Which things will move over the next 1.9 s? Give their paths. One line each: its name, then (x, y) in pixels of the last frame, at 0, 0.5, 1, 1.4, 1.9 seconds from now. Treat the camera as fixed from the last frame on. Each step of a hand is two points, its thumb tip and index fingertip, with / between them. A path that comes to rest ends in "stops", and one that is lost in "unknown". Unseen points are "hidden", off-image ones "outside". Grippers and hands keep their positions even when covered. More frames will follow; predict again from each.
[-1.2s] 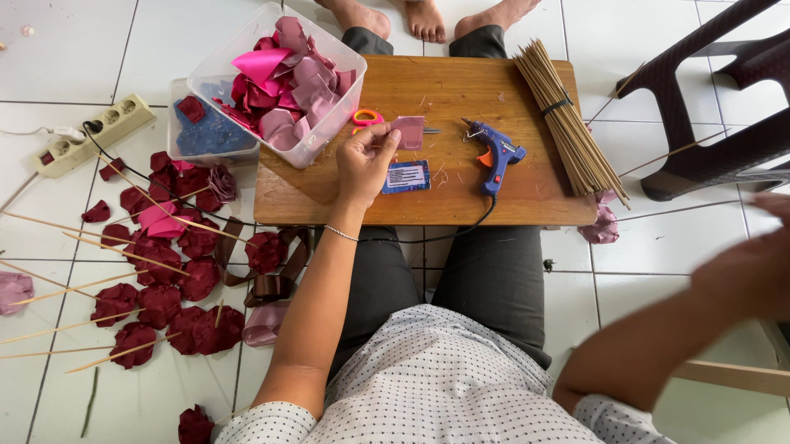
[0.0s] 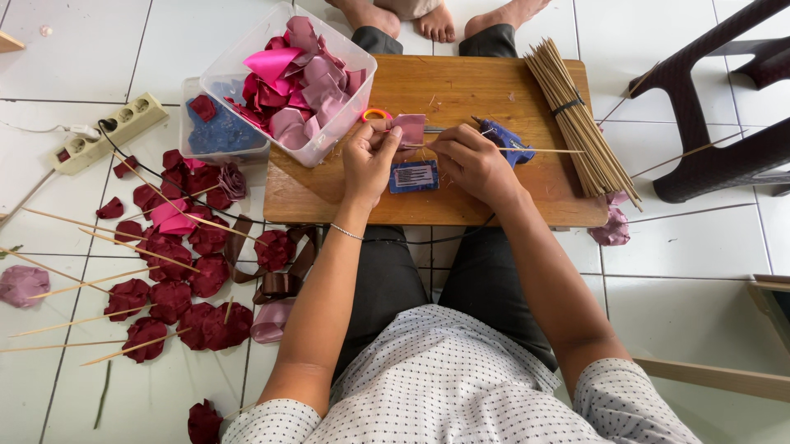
light pink fabric petal: (409, 130) (409, 132) (428, 131) (442, 169) (438, 168)
thin wooden skewer: (497, 149) (492, 146) (503, 181) (505, 224) (482, 225)
left hand: (396, 129)/(398, 126) (396, 130)/(397, 127) (417, 159)/(401, 126) (437, 202)/(412, 170) (432, 195)/(379, 195)
right hand: (437, 146)/(435, 152) (438, 146)/(434, 151) (458, 166)/(458, 164) (467, 207)/(466, 210) (447, 211)/(446, 207)

